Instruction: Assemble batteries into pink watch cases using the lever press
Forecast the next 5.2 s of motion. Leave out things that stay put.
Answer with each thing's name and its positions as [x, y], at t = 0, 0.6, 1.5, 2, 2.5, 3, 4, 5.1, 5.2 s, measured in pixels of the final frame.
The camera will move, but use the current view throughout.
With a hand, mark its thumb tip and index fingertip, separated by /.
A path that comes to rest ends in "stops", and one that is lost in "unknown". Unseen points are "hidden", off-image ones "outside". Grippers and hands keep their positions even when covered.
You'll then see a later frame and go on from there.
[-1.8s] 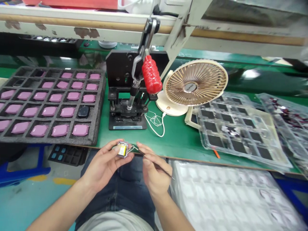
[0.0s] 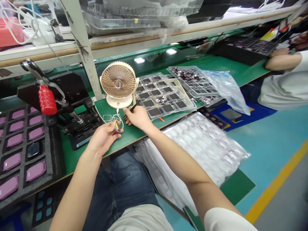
black tweezers: [132, 108] [179, 94] [169, 87] [100, 179] [100, 179] [107, 169] [225, 134] [131, 180] [127, 191]
pink watch case with battery: [117, 126] [116, 142] [108, 154] [75, 167] [75, 168] [83, 168] hidden [100, 180] [97, 180]
pink watch back cover: hidden hidden hidden hidden hidden hidden hidden [107, 174] [102, 179]
left hand: [116, 122]/[120, 122] [114, 139]/[113, 131] [100, 153]/[103, 147] [71, 166]/[72, 159] [74, 171]/[73, 164] [81, 172]/[80, 163] unknown
right hand: [123, 108]/[127, 117] [173, 95]/[174, 98] [156, 93]/[157, 87] [86, 172]/[75, 175] [87, 173]/[77, 176] [91, 173]/[88, 166] [222, 135]/[226, 137] [111, 182]/[108, 177] [109, 185]/[104, 183]

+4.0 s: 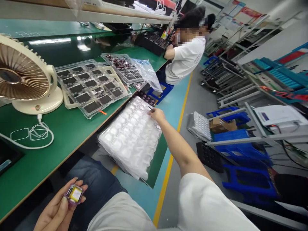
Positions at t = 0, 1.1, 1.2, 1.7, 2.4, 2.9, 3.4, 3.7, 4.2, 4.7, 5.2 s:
black tweezers: [152, 110] [55, 217] outside outside outside [38, 199] outside hidden outside outside [0, 212]
pink watch case with battery: hidden outside outside outside outside [4, 230] outside outside outside outside hidden
pink watch back cover: hidden outside outside outside outside [4, 226] outside outside outside outside hidden
right hand: [150, 111]/[153, 111] outside outside outside outside/[19, 229] outside/[37, 214] unknown

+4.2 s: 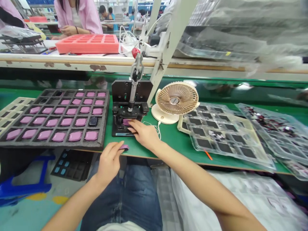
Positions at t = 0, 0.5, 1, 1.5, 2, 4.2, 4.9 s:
black tweezers: [145, 126] [141, 133] [151, 159] [60, 88] [65, 78] [156, 165] [146, 172]
pink watch case with battery: [124, 148] [127, 124] hidden hidden hidden hidden hidden
pink watch back cover: [124, 147] [127, 123] hidden hidden hidden hidden hidden
closed pink watch case: [127, 122] [138, 125] [141, 144] [97, 113] [69, 94] stops
pink watch case with battery: hidden hidden hidden hidden hidden [57, 103] [125, 158]
left hand: [120, 149]/[125, 143] [122, 129]/[128, 123] [131, 131]/[134, 124] unknown
right hand: [131, 129]/[128, 124] [141, 129]/[137, 122] [141, 148]/[140, 139] [62, 93]/[65, 90] [61, 68]/[74, 76] [152, 163]/[144, 165] [133, 167]/[133, 164]

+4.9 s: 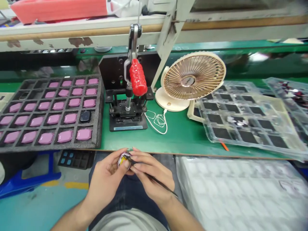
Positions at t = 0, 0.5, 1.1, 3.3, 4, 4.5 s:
black tweezers: [152, 178] [152, 178] [151, 181] [269, 112] [151, 164] [144, 158]
pink watch case with battery: [125, 160] [127, 158] [128, 161] hidden [123, 154] [121, 155]
right hand: [135, 169]/[135, 170] [137, 170]/[136, 169] [137, 170]/[136, 169] [259, 119]/[257, 116] [131, 165]/[133, 164] [130, 161]/[131, 166]

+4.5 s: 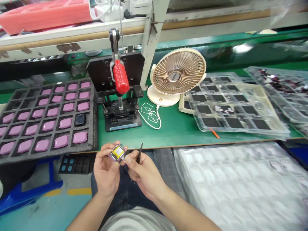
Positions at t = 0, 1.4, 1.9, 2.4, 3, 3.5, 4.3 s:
black tweezers: [140, 154] [146, 174] outside outside [171, 172] [162, 189] [162, 184]
pink watch case with battery: [117, 153] [129, 161] [142, 170] [153, 178] [149, 180] [133, 170] [130, 170]
pink watch back cover: hidden hidden hidden outside [152, 170] [140, 170] [139, 168]
left hand: [118, 160]/[111, 153] [127, 166]/[122, 153] unknown
right hand: [126, 158]/[128, 163] [130, 169]/[136, 175] [301, 185]/outside outside [160, 170]/[154, 172] [143, 179]/[142, 172] [142, 177]/[141, 169]

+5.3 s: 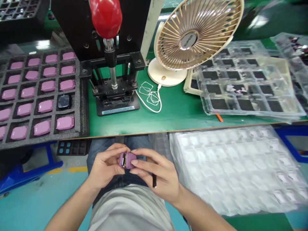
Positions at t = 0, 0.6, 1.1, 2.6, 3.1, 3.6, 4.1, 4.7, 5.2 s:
black tweezers: [154, 180] [151, 179] [155, 151] [183, 126] [188, 167] [168, 174] [171, 178] [173, 185] [176, 184]
pink watch case with battery: [124, 160] [124, 160] [124, 171] [118, 177] [122, 176] [123, 180] stops
pink watch back cover: [130, 160] [128, 160] [133, 154] [132, 172] [135, 170] [136, 178] [136, 180] [135, 181] [137, 183]
left hand: [125, 172]/[124, 149] [124, 172]/[123, 150] [118, 172]/[130, 158] [111, 168]/[130, 168] [114, 170]/[133, 169] [115, 175]/[130, 168] [114, 175]/[129, 168] [113, 172]/[130, 168] [115, 173]/[130, 170]
right hand: [134, 169]/[131, 163] [132, 167]/[129, 162] [138, 158]/[138, 153] [162, 122]/[158, 120] [151, 167]/[152, 161] [145, 181]/[140, 178] [145, 185]/[137, 182] [142, 191]/[135, 183] [145, 188]/[143, 186]

